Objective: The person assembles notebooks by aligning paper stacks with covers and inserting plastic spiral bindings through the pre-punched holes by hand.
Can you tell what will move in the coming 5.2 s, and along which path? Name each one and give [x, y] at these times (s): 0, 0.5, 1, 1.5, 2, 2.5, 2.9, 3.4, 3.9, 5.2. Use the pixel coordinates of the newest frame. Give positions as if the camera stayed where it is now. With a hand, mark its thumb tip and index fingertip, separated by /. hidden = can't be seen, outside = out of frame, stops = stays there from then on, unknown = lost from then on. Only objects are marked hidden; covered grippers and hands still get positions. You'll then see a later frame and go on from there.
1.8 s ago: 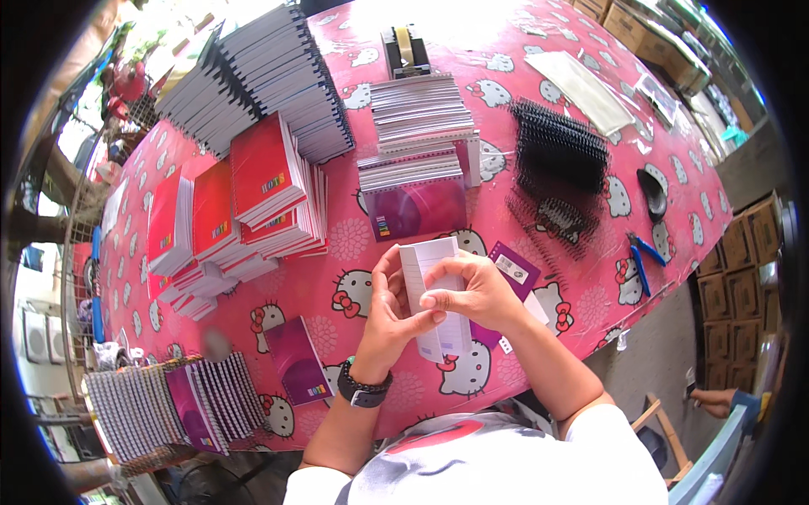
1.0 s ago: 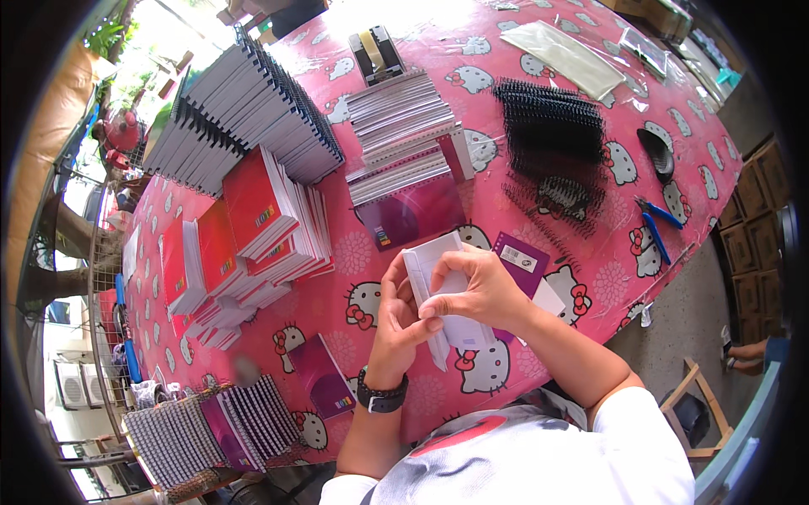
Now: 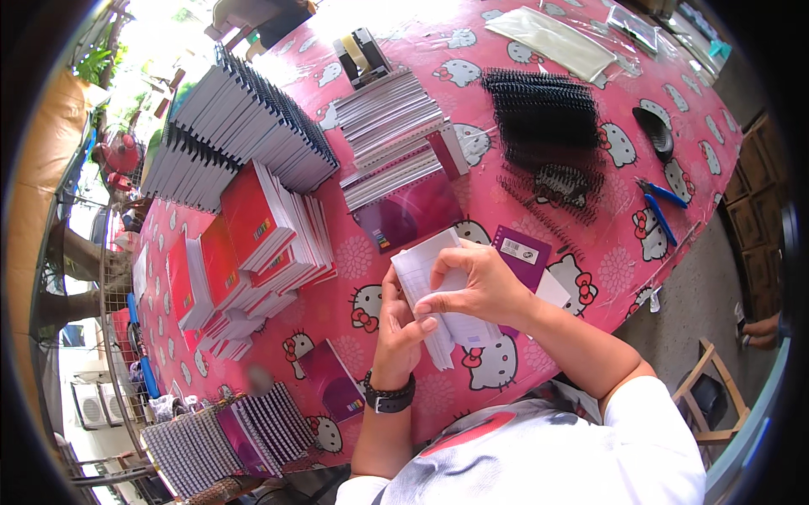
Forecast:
block of white punched notebook pages: [445, 298] [442, 298] [441, 297] [445, 292] [415, 271] [514, 293] [501, 295] [444, 244] [447, 234] [486, 249]
purple back cover with barcode: [518, 268] [518, 268] [518, 268] [518, 268] [508, 264] [633, 219] [537, 297] [448, 200] [473, 205] [503, 245]
white punched cover sheet: [550, 293] [550, 293] [550, 293] [550, 293] [550, 293] [550, 293] [550, 293] [550, 293] [501, 282] [513, 274]
left hand: [432, 321]/[406, 259] [430, 318]/[405, 259] [428, 318]/[404, 260] [425, 296]/[422, 270] [386, 280]/[388, 256] [484, 312]/[504, 312] [488, 313]/[496, 287] [427, 275]/[421, 262] [425, 243]/[426, 232] [452, 248]/[464, 233]
right hand: [420, 314]/[443, 286] [420, 314]/[444, 286] [421, 311]/[440, 284] [439, 285]/[437, 219] [529, 262]/[535, 221] [661, 234]/[658, 223] [538, 267]/[531, 243] [542, 294]/[537, 262] [532, 318]/[521, 289] [473, 283]/[474, 271]

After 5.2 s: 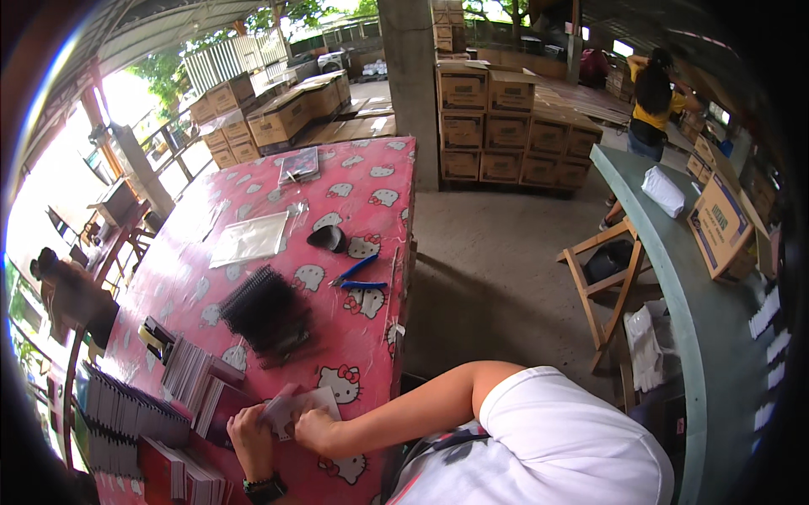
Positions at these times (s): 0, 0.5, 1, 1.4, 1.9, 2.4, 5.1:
block of white punched notebook pages: [281, 408] [266, 396] [244, 401] [242, 422] [251, 424] [249, 424] hidden
purple back cover with barcode: [283, 398] [252, 388] hidden hidden hidden hidden hidden
left hand: [262, 422]/[262, 409] [282, 425]/[263, 407] [245, 428]/[232, 410] [247, 436]/[211, 437] [260, 441]/[241, 439] outside unknown
right hand: [307, 432]/[302, 425] [281, 386]/[262, 378] [253, 390]/[231, 373] [243, 408]/[229, 386] [261, 418]/[252, 409] [260, 415]/[249, 406] unknown

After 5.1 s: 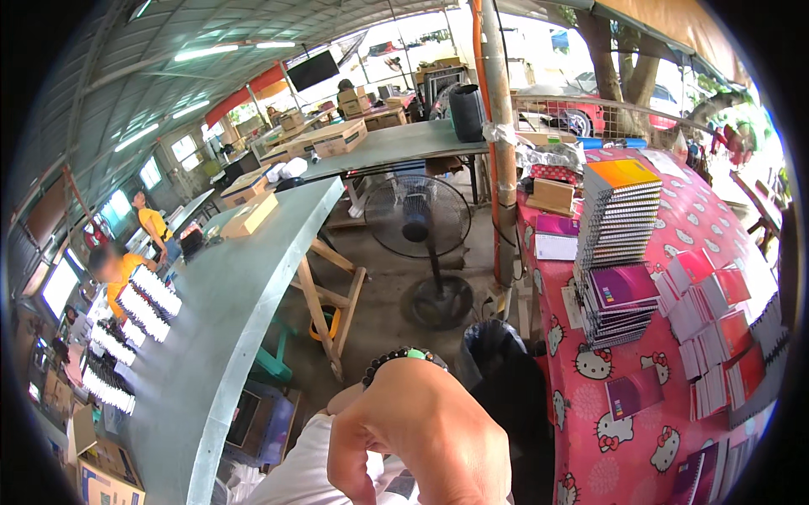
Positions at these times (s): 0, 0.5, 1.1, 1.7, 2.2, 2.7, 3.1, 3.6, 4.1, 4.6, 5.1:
stack of unbound purple notebooks: [715, 471] [715, 471] [715, 471] [715, 471] [712, 479] [715, 485] [711, 486] [711, 485] [711, 483] [710, 483] [690, 482]
left hand: outside [516, 491]/[568, 482] [558, 471]/[582, 460] [690, 460]/[721, 413] [696, 479]/[725, 439] [691, 488]/[728, 441] [681, 488]/[719, 452] [692, 484]/[729, 433] [693, 483]/[728, 447] [682, 482]/[717, 457] [655, 485]/[708, 431]

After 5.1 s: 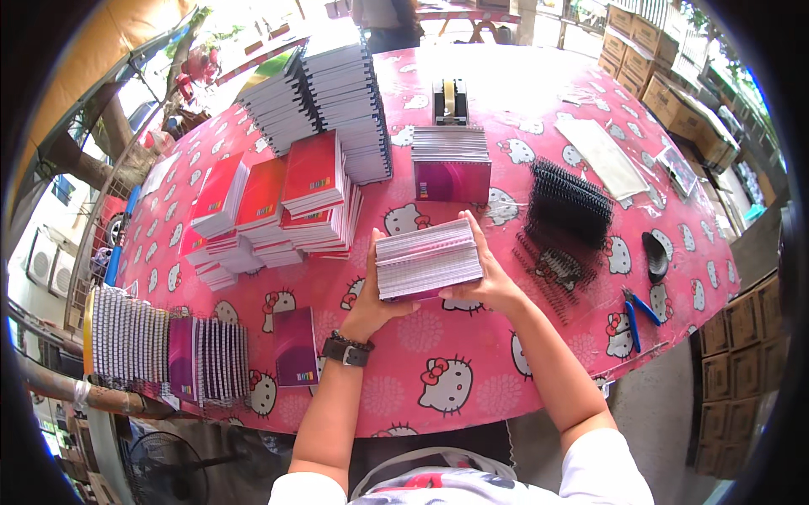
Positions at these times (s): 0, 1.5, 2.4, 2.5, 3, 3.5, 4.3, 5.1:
block of white punched notebook pages: hidden hidden hidden hidden [466, 222] [374, 374] [316, 349] [328, 342]
stack of unbound purple notebooks: [427, 260] [429, 285] [444, 244] [450, 197] [462, 193] stops
purple front cover with logo: [295, 346] [295, 346] [295, 346] [295, 346] [295, 346] [295, 346] [311, 345] [323, 337]
left hand: [420, 306]/[372, 230] [421, 329]/[386, 244] [435, 283]/[403, 215] [439, 231]/[406, 175] [417, 244]/[388, 204] [344, 387]/[339, 375] [293, 367]/[281, 354] [300, 363]/[285, 350]
right hand: [441, 298]/[468, 212] [456, 325]/[469, 242] [464, 281]/[477, 208] [468, 228]/[488, 169] [492, 210]/[507, 207] [385, 342]/[381, 320] [316, 334]/[322, 301] [319, 327]/[328, 302]

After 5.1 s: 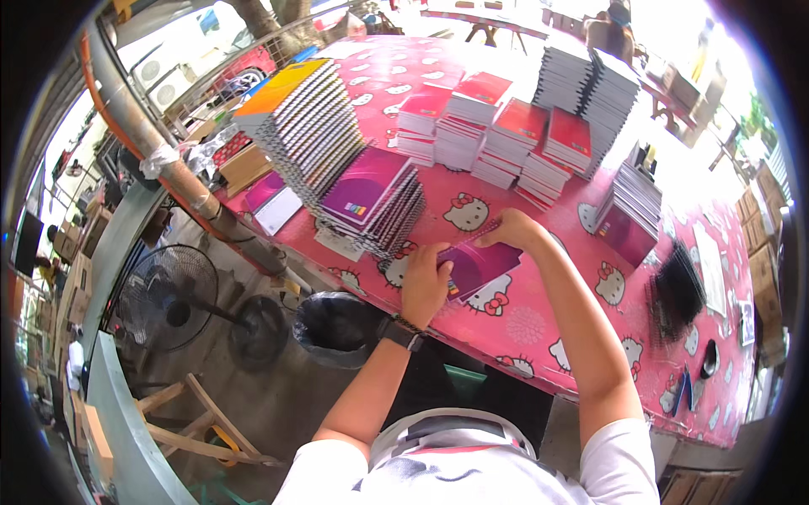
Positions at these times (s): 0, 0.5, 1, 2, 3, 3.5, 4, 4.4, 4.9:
block of white punched notebook pages: [478, 263] [471, 257] [473, 276] [475, 298] stops
purple front cover with logo: [475, 256] hidden hidden [494, 286] [488, 283] [487, 282] [493, 284] [491, 287] [482, 285]
left hand: [446, 264]/[441, 245] [451, 268]/[442, 244] [463, 288]/[452, 268] [460, 306]/[451, 290] stops
right hand: [476, 246]/[488, 234] [490, 255]/[500, 236] [491, 283]/[497, 264] [532, 296]/[526, 284] [537, 306]/[519, 279] [533, 304]/[521, 278] [528, 312]/[521, 286] [523, 307]/[511, 279] [508, 285]/[504, 273]

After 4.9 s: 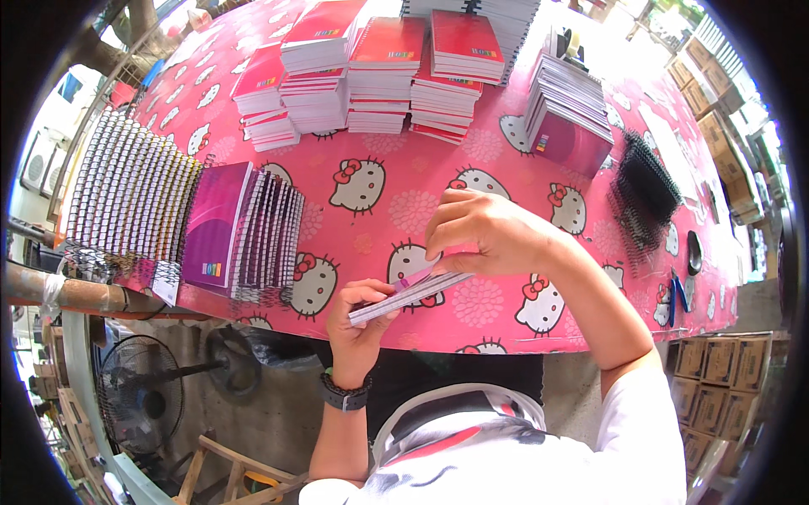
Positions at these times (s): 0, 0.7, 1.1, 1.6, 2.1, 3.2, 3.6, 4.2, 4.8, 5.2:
block of white punched notebook pages: [408, 295] [417, 275] [517, 242] [531, 247] stops
purple spiral-bound notebook: [216, 225] [216, 225] [216, 225] [222, 211] [271, 249] [536, 250] [532, 236] [557, 260] [525, 321] [469, 327]
left hand: [397, 308]/[381, 297] [402, 292]/[384, 277] [384, 278]/[353, 244] [252, 237]/[205, 207] [293, 289]/[264, 210] [497, 271]/[517, 249] [523, 259]/[521, 204] [544, 234]/[561, 206] [473, 309]/[498, 287] [452, 246]/[464, 251]
right hand: [447, 269]/[437, 256] [465, 273]/[460, 241] [541, 220]/[543, 202] [542, 226]/[546, 207] [505, 272]/[505, 262] [561, 253]/[566, 238] [573, 248]/[567, 222] [581, 246]/[584, 224] [542, 293]/[539, 271] [494, 322]/[482, 311]

